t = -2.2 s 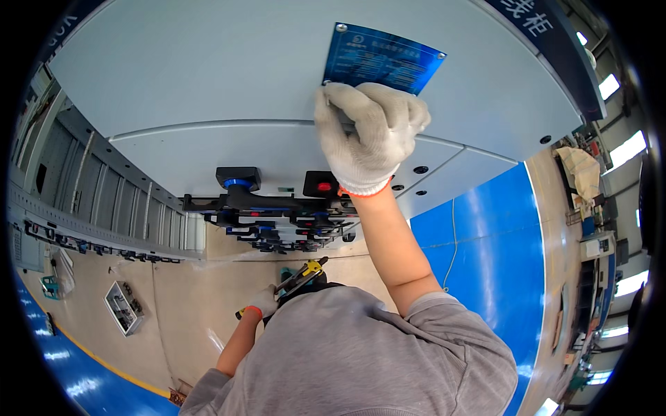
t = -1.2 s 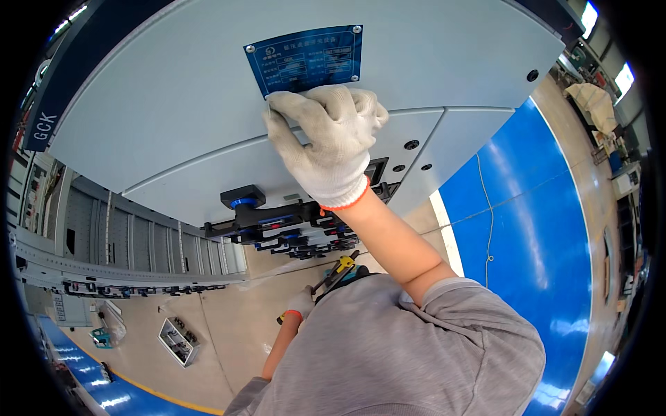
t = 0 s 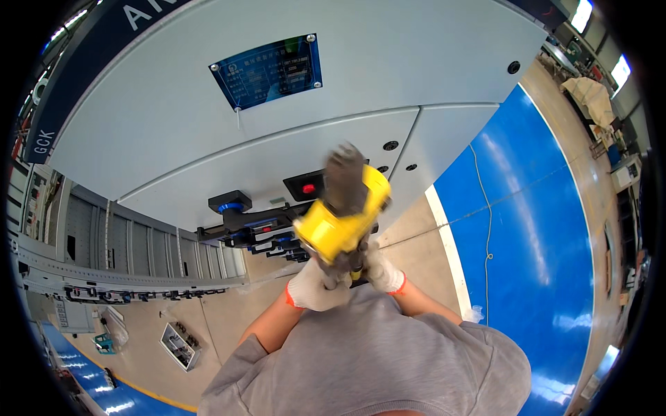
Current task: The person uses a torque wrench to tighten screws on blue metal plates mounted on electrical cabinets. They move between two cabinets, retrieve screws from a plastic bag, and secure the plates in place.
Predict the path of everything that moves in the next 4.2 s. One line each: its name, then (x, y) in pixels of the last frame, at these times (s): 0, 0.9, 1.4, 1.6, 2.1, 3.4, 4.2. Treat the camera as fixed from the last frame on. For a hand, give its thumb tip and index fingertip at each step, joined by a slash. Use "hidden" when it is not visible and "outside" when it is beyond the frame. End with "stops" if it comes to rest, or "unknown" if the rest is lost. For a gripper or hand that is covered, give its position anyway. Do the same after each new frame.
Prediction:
yellow two-handled rivet gun: (341, 227) (302, 205) (296, 206) (295, 203) (295, 200) (237, 161) (243, 164)
left hand: (345, 284)/(362, 255) (189, 288)/(181, 289) (184, 289)/(174, 292) (183, 285)/(173, 290) (180, 284)/(170, 286) (87, 300)/(90, 283) (105, 399)/(122, 395)
right hand: (365, 274)/(352, 271) (461, 214)/(469, 211) (445, 214)/(469, 214) (444, 212)/(467, 213) (445, 209)/(467, 211) (577, 162)/(576, 153) (622, 283)/(616, 286)

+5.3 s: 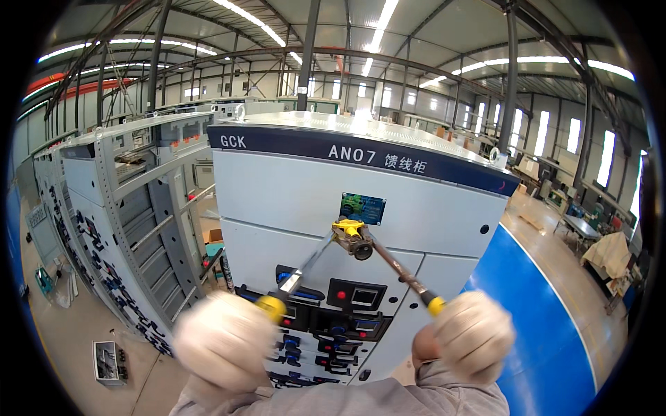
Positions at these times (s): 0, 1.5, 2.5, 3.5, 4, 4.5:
yellow two-handled rivet gun: (352, 237) (317, 220) (313, 238) (422, 245) (487, 340) (535, 369)
left hand: (234, 384)/(233, 373) (123, 219)/(132, 252) (267, 408)/(261, 397) (263, 369)/(270, 357) (478, 378)/(466, 370) (447, 383)/(441, 381)
right hand: (474, 357)/(465, 363) (513, 282)/(501, 300) (351, 386)/(368, 395) outside/(470, 415) (451, 414)/(445, 409) outside

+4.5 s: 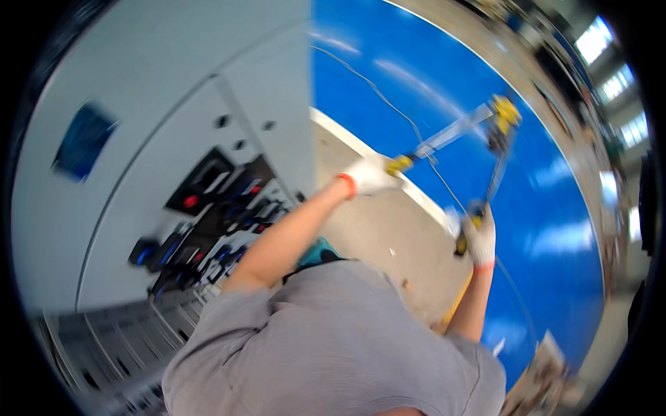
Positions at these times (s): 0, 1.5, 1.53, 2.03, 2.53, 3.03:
yellow two-handled rivet gun: (497, 130) (415, 161) (415, 158) (418, 165) (438, 174) (387, 178)
left hand: (398, 179)/(388, 177) (292, 219)/(281, 202) (271, 215)/(257, 194) (145, 166)/(113, 140) (139, 170)/(119, 152) (223, 217)/(210, 195)
right hand: (468, 215)/(472, 205) (371, 190)/(364, 195) (370, 187)/(363, 193) (371, 196)/(369, 203) (398, 199)/(394, 201) (366, 221)/(363, 228)

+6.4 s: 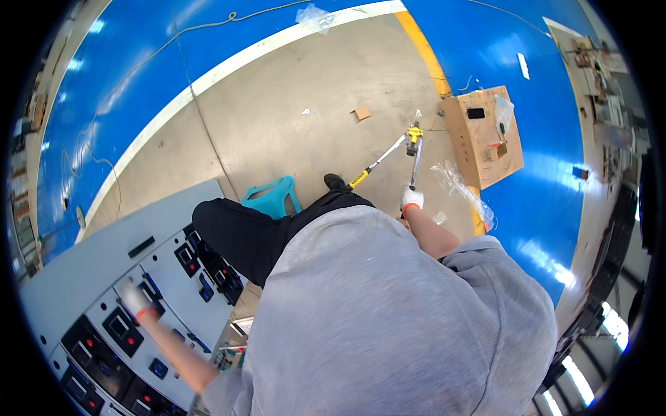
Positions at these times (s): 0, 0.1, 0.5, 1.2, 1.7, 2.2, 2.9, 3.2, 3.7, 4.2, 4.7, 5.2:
yellow two-handled rivet gun: (411, 148) (412, 135) (369, 111) (237, 82) (307, 63) (379, 54) (417, 71) (452, 52) (462, 92) (454, 113) (444, 112) (437, 109)
left hand: (132, 283)/(135, 283) (192, 223)/(190, 222) (335, 169)/(327, 133) (238, 107)/(236, 106) (277, 124)/(268, 126) (367, 74)/(357, 73) (404, 83)/(400, 75) (441, 63)/(437, 58) (464, 105)/(461, 102) (467, 130)/(464, 130) (454, 127)/(445, 128) (444, 129)/(432, 134)
right hand: (407, 180)/(407, 191) (411, 181)/(412, 190) (396, 162)/(398, 164) (352, 136)/(351, 140) (374, 272)/(372, 271) (430, 229)/(428, 227) (416, 198)/(409, 198) (497, 176)/(492, 174) (507, 146)/(504, 147) (488, 145)/(486, 145) (502, 144)/(500, 145) (513, 145)/(511, 146)

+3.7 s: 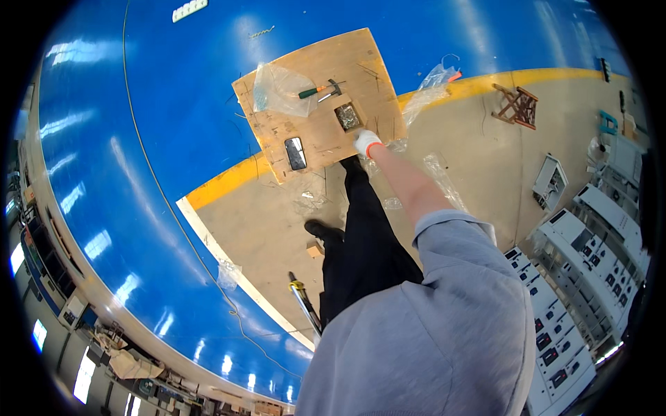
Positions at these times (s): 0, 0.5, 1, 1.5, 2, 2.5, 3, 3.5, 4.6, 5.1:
yellow two-handled rivet gun: (304, 302) (328, 307) (327, 303) (324, 304) (332, 311) outside (426, 415) outside (477, 397) outside
handful of silver blind rivets: hidden hidden hidden (351, 116) (310, 183) outside (356, 407) (373, 396) (466, 374) hidden
silver blind rivet: hidden hidden hidden hidden hidden hidden hidden (361, 406) (449, 385) (479, 367)
left hand: (322, 320)/(321, 328) (347, 328)/(349, 338) (344, 320)/(345, 328) (345, 317)/(350, 321) (342, 327)/(350, 323) outside/(359, 403) (348, 406)/(340, 401) (368, 398)/(352, 396) (465, 373)/(465, 377) (464, 367)/(452, 376)
right hand: (355, 137)/(356, 135) (349, 115)/(349, 115) (348, 112)/(351, 113) (352, 113)/(353, 112) (314, 186)/(311, 177) (321, 415)/outside (354, 413)/(353, 410) (358, 409)/(356, 404) (445, 388)/(447, 387) (479, 368)/(479, 367)

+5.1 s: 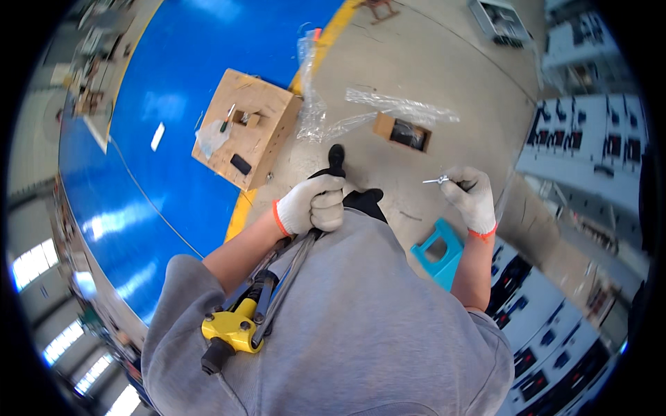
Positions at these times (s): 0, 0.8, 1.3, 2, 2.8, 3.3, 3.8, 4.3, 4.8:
yellow two-handled rivet gun: (250, 309) (171, 300) (154, 269) (204, 233) (341, 74) (429, 5) (540, 25) (537, 10) outside
silver blind rivet: (437, 180) (212, 107) hidden hidden hidden hidden hidden hidden hidden
left hand: (342, 180)/(310, 198) (172, 200)/(173, 223) (171, 168)/(167, 191) (333, 138)/(342, 175) (465, 88)/(447, 90) (495, 51)/(482, 48) (545, 53)/(546, 54) (549, 38)/(552, 39) (561, 28)/(564, 29)
right hand: (444, 184)/(441, 181) (212, 108)/(218, 108) (315, 140)/(319, 143) (317, 176)/(325, 165) (473, 87)/(473, 92) (523, 68)/(521, 68) (560, 100)/(554, 100) (559, 83)/(553, 80) (543, 37)/(540, 33)

